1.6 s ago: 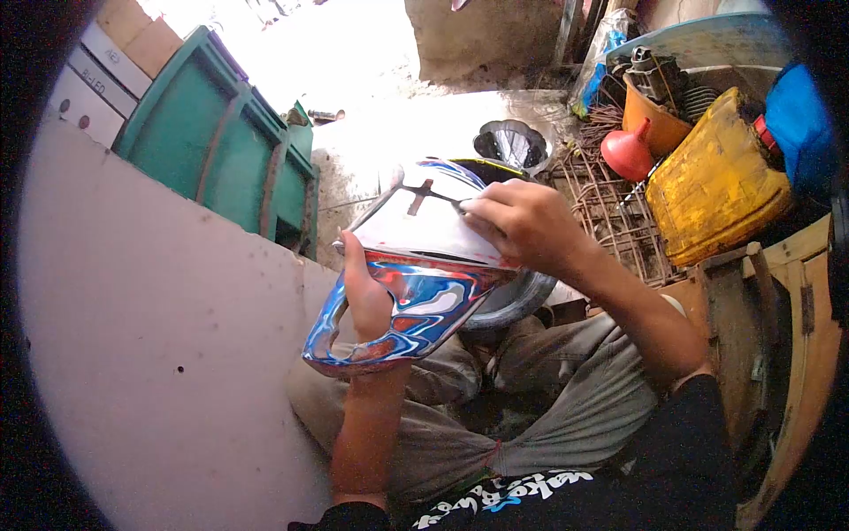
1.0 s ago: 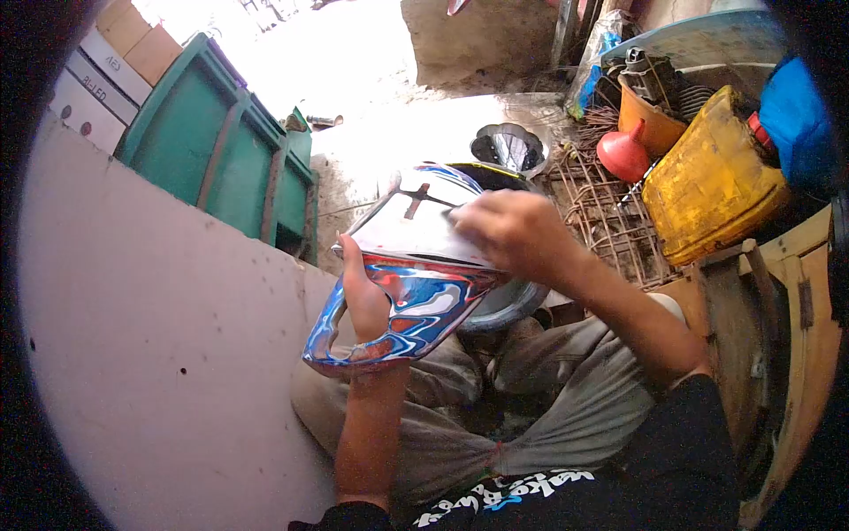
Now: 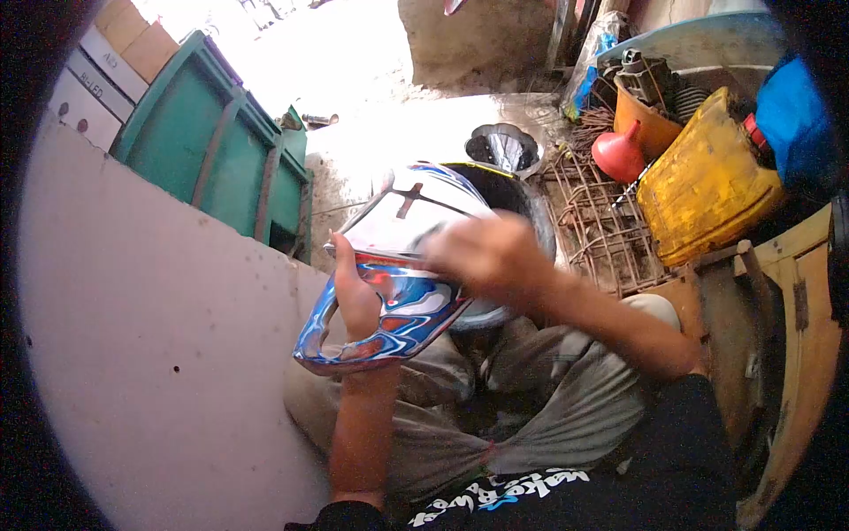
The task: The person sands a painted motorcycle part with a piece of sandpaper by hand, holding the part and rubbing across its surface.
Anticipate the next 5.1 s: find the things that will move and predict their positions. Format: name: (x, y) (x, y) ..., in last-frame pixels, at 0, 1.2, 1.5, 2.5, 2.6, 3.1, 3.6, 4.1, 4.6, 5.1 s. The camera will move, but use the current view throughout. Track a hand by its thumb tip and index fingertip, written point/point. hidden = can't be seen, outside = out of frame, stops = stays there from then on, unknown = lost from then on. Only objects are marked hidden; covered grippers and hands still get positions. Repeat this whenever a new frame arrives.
small gray piece of sandpaper: (427, 244) (433, 231) (446, 221) (405, 289) (407, 306) (430, 245) (444, 220) (401, 313) (425, 252) (438, 224)
right hand: (439, 278)/(432, 265) (447, 269)/(442, 256) (445, 258)/(449, 242) (440, 305)/(425, 294) (441, 299)/(427, 288) (449, 280)/(444, 265) (455, 256)/(445, 245) (436, 303)/(431, 284) (444, 284)/(434, 271) (448, 254)/(441, 237)

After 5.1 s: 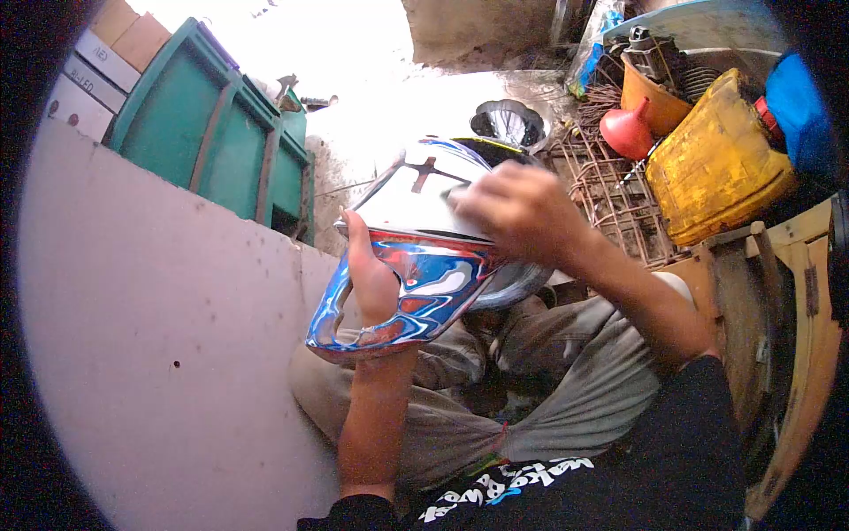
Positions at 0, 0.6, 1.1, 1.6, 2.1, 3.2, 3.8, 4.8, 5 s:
small gray piece of sandpaper: (454, 198) (447, 202) (407, 275) (422, 240) (458, 187) (406, 276) (404, 275) (445, 192) (410, 280)
right hand: (464, 230)/(457, 211) (467, 230)/(456, 209) (449, 272)/(435, 245) (457, 263)/(432, 247) (470, 230)/(457, 209) (454, 267)/(435, 250) (455, 271)/(436, 249) (459, 237)/(442, 213) (452, 275)/(428, 253)

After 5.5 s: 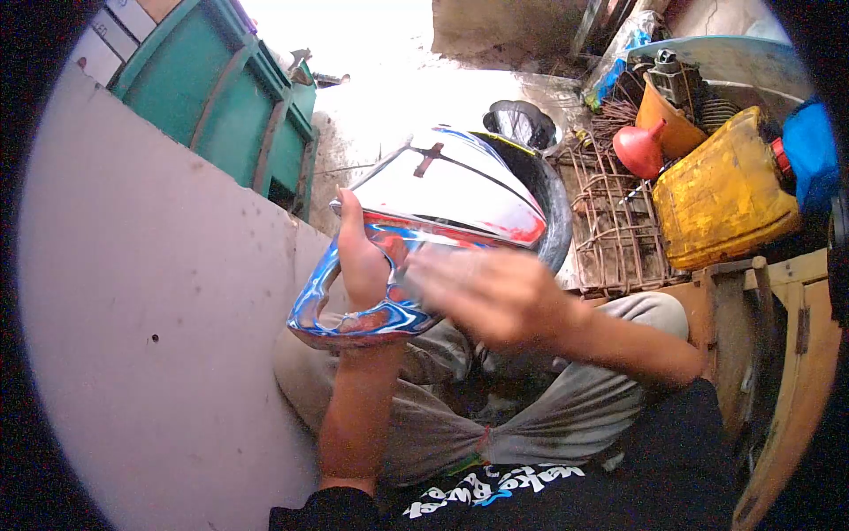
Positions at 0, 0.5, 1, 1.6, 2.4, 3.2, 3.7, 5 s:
small gray piece of sandpaper: (405, 276) (477, 176) (413, 268) (415, 283) (485, 180) (442, 232) (434, 248) (420, 271)
right hand: (449, 290)/(433, 265) (487, 223)/(470, 198) (466, 257)/(444, 234) (463, 280)/(440, 261) (487, 220)/(480, 204) (472, 254)/(466, 241) (465, 269)/(455, 258) (463, 277)/(444, 259)

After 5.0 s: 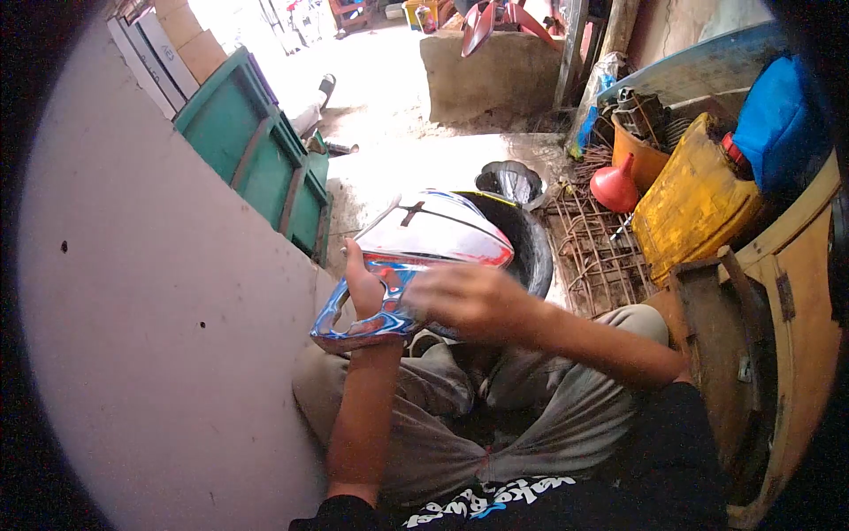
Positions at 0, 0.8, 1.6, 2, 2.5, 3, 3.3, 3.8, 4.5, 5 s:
small gray piece of sandpaper: (407, 292) (439, 244) (400, 313) (419, 276) (408, 283) (418, 275) (413, 274) (402, 288) (386, 344) (426, 246)
right hand: (441, 296)/(424, 282) (454, 272)/(446, 256) (434, 304)/(422, 290) (443, 288)/(433, 275) (434, 302)/(423, 290) (440, 287)/(429, 275) (440, 290)/(429, 278) (433, 302)/(424, 290) (424, 327)/(414, 318) (438, 281)/(431, 267)

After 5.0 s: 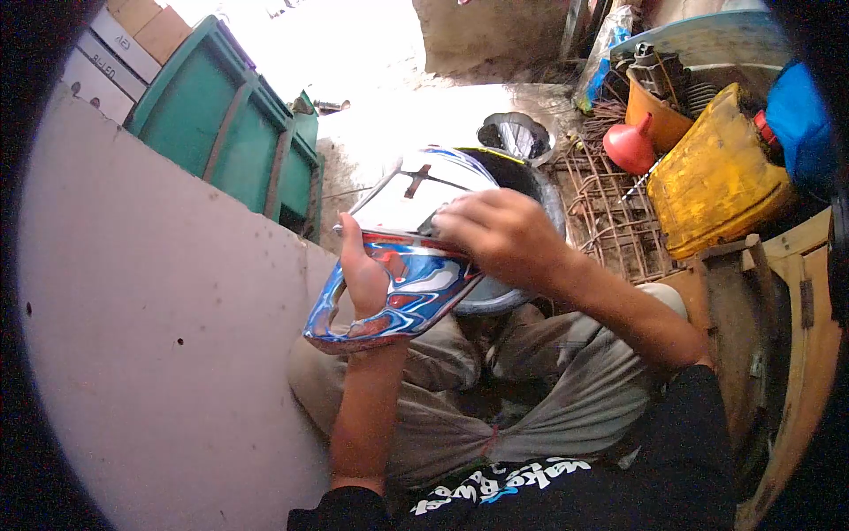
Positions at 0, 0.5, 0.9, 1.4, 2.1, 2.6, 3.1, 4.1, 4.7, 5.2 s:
small gray piece of sandpaper: (432, 224) (407, 285) (450, 206) (394, 337) (429, 235) (404, 300) (454, 195) (443, 211) (457, 192) (416, 262)
right hand: (448, 265)/(439, 250) (445, 287)/(432, 271) (462, 240)/(455, 226) (434, 302)/(428, 287) (457, 247)/(449, 234) (447, 283)/(432, 274) (468, 228)/(458, 212) (455, 251)/(443, 233) (456, 238)/(439, 219) (447, 284)/(427, 264)

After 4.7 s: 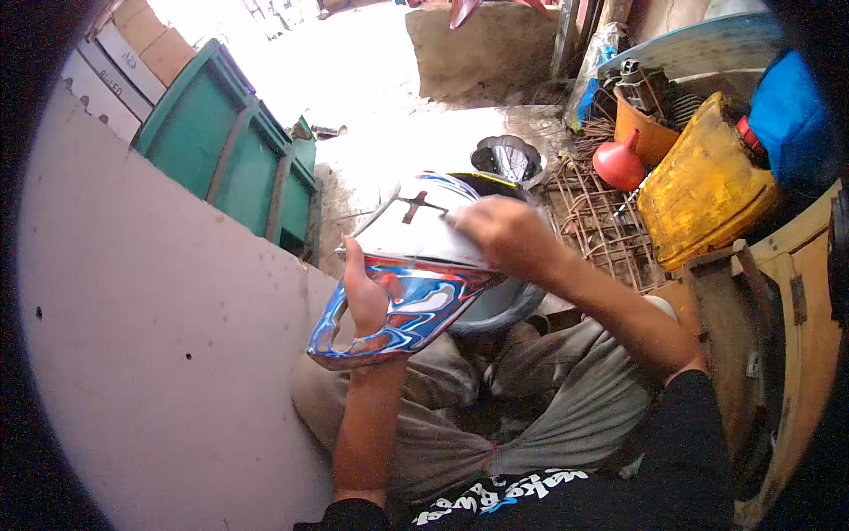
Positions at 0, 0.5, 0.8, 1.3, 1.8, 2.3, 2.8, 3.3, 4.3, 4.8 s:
small gray piece of sandpaper: (451, 218) (414, 283) (413, 268) (429, 231) (416, 289) (503, 183) (500, 173) (497, 165) (418, 249) (430, 265)
left hand: (340, 233)/(384, 228) (341, 236)/(384, 232) (343, 226)/(389, 215) (344, 230)/(387, 221) (342, 234)/(383, 228) (339, 230)/(381, 218) (342, 229)/(380, 219) (342, 229)/(383, 216) stops
right hand: (451, 260)/(435, 243) (444, 304)/(425, 285) (438, 294)/(420, 273) (445, 269)/(434, 248) (449, 301)/(430, 283) (502, 197)/(502, 194) (478, 268)/(483, 262) (487, 180)/(483, 175) (447, 277)/(419, 259) (447, 300)/(429, 288)

